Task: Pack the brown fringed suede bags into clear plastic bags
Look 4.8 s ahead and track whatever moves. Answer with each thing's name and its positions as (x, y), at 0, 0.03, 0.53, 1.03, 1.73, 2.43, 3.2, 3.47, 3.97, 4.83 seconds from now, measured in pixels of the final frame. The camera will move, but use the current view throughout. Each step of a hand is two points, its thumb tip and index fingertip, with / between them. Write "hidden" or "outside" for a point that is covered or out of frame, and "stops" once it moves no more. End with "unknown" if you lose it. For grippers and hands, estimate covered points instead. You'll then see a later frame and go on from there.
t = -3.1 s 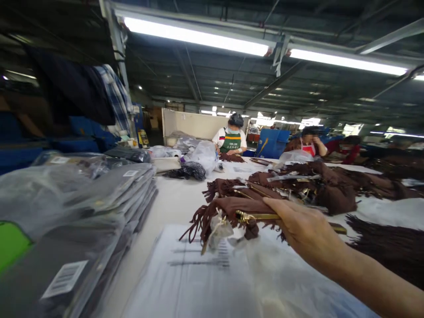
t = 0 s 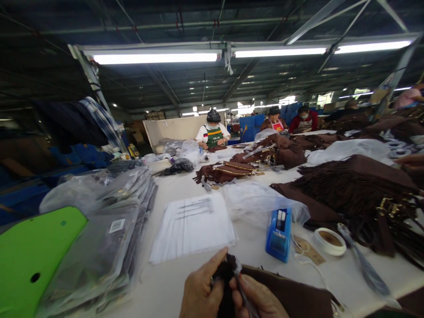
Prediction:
brown fringed suede bag: (282, 296) (281, 296) (281, 300) (282, 301) (276, 307) (266, 305) (261, 303) (260, 304) (257, 302) outside
left hand: (219, 281)/(226, 252) (218, 282)/(226, 252) (213, 292)/(231, 265) (215, 292)/(228, 267) (212, 290)/(219, 261) (214, 275)/(216, 277) (208, 272)/(206, 276) (204, 266)/(208, 270) (205, 316)/(202, 292) (199, 287)/(198, 277)

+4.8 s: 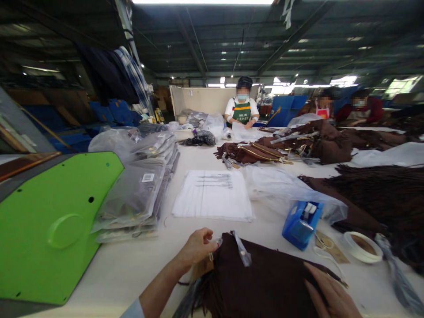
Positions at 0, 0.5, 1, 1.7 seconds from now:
brown fringed suede bag: (262, 283) (268, 286) (263, 287) (255, 296)
left hand: (219, 244)/(217, 236) (229, 250)/(240, 230) (231, 244)/(232, 235) (217, 258)/(219, 250)
right hand: (307, 286)/(303, 265) (301, 269)/(300, 254) (298, 268)/(300, 266) (292, 262)/(293, 262)

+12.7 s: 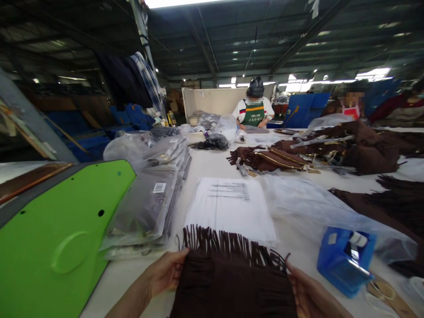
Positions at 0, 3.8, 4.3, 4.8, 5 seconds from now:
brown fringed suede bag: (233, 283) (231, 262) stops
small clear plastic bag: hidden (282, 212) (298, 219) (267, 295) outside
right hand: (281, 264)/(274, 279) (284, 206)/(288, 203) (299, 219)/(297, 222) (294, 304)/(293, 316) outside

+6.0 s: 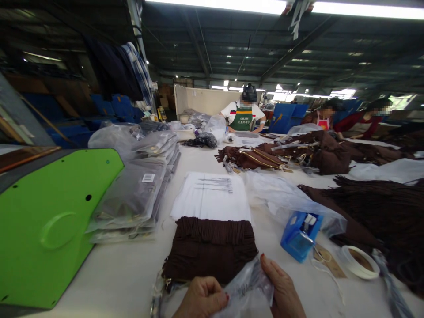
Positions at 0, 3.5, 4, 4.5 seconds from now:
small clear plastic bag: (246, 292) hidden (201, 302) (209, 297)
right hand: (261, 257)/(262, 272) (228, 285)/(222, 283) unknown

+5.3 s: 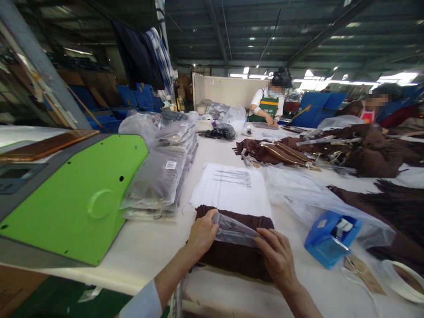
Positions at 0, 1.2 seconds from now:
left hand: (216, 226)/(218, 213) (184, 247)/(188, 246)
right hand: (266, 244)/(255, 241) (235, 245)/(230, 233)

